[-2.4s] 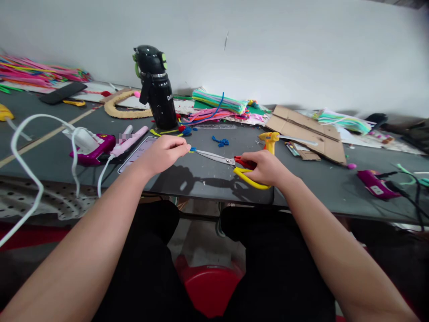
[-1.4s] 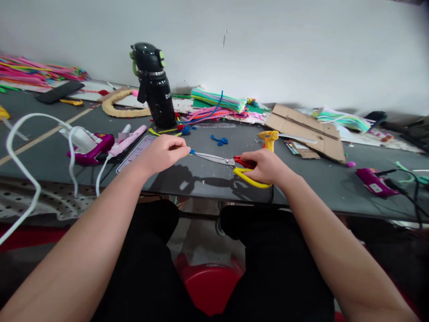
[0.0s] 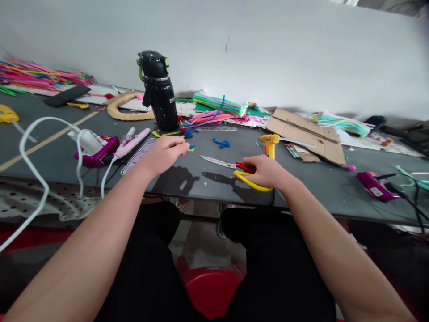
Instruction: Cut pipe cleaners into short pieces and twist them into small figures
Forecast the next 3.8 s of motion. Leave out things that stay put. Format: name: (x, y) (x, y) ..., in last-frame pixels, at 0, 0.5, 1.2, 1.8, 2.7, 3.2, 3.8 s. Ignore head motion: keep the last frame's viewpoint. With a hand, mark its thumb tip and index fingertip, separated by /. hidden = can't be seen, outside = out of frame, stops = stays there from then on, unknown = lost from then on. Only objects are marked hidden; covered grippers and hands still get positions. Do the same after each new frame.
small blue and yellow pipe cleaner figure: (192, 148) (190, 146) (209, 151) (209, 157) (212, 153) (212, 158) (208, 143)
left hand: (189, 146)/(182, 156) (188, 145)/(181, 156) (207, 154)/(201, 162) (211, 157)/(203, 168) (213, 159)/(210, 164) (217, 164)/(211, 170) (213, 146)/(205, 156)
right hand: (237, 176)/(249, 174) (239, 182)/(246, 177) (217, 160)/(213, 142) (213, 159)/(211, 159) (216, 161)/(212, 154) (213, 160)/(215, 161) (259, 152)/(271, 161)

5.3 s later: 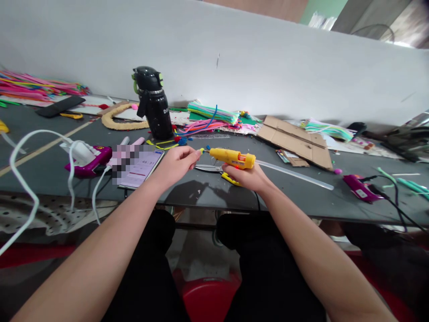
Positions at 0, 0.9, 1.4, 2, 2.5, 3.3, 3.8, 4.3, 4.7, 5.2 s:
small blue and yellow pipe cleaner figure: (202, 150) (202, 151) (202, 152) (192, 143) (177, 140) (184, 156) (176, 151) (174, 151) (177, 150) (183, 145)
small yellow hot glue gun: (235, 158) (235, 159) (234, 158) (255, 147) (261, 149) stops
left hand: (203, 152)/(195, 164) (206, 152)/(195, 165) (207, 155)/(197, 163) (196, 148)/(190, 154) (181, 143)/(176, 151) (184, 157)/(180, 164) (176, 154)/(174, 160) (175, 154)/(172, 161) (176, 154)/(175, 160) (187, 149)/(183, 157)
right hand: (224, 168)/(227, 173) (224, 168)/(225, 170) (225, 167)/(225, 170) (242, 151)/(244, 155) (252, 160)/(259, 161) (233, 177)/(234, 174) (225, 164)/(223, 163) (190, 140)/(190, 139) (195, 142)/(193, 142) (200, 153)/(196, 152)

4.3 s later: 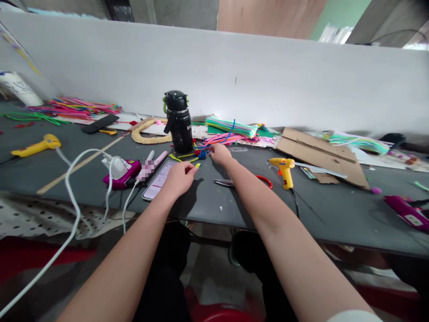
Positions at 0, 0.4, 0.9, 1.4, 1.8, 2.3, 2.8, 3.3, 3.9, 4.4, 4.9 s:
small blue and yellow pipe cleaner figure: (198, 165) (200, 165) (207, 161) (227, 166) (232, 169) (228, 166) (233, 170) (237, 172) (230, 167) (237, 171) (237, 173)
left hand: (198, 169)/(196, 175) (199, 169)/(198, 175) (212, 165)/(207, 172) (233, 170)/(226, 177) (237, 173)/(230, 180) (234, 169)/(225, 178) (238, 174)/(227, 182) (241, 177)/(229, 185) (235, 172)/(227, 179) (240, 176)/(229, 184) (241, 178)/(230, 186)
right hand: (210, 153)/(209, 152) (215, 155)/(212, 155) (223, 168)/(218, 167) (234, 179)/(235, 175) (232, 181)/(238, 174) (247, 171)/(248, 171) (250, 171)/(250, 170) (243, 175)/(242, 172) stops

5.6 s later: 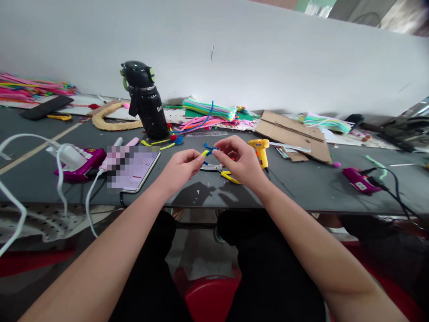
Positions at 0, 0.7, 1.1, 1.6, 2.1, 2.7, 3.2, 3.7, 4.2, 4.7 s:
small blue and yellow pipe cleaner figure: (206, 153) (204, 153) (203, 151) (209, 155) (209, 155) (209, 156) (209, 155) (208, 155) (209, 160) (209, 163)
left hand: (211, 157)/(200, 167) (208, 155)/(201, 164) (208, 155)/(202, 162) (216, 158)/(207, 166) (213, 160)/(207, 166) (215, 160)/(207, 166) (211, 160)/(206, 166) (208, 162)/(209, 169) (211, 166)/(202, 175) (209, 168)/(200, 176)
right hand: (215, 154)/(216, 150) (206, 163)/(207, 158) (218, 153)/(218, 152) (213, 155)/(213, 153) (213, 155)/(214, 156) (212, 158)/(214, 157) (219, 156)/(217, 154) (218, 157)/(215, 153) (220, 162)/(217, 160) (217, 165)/(215, 163)

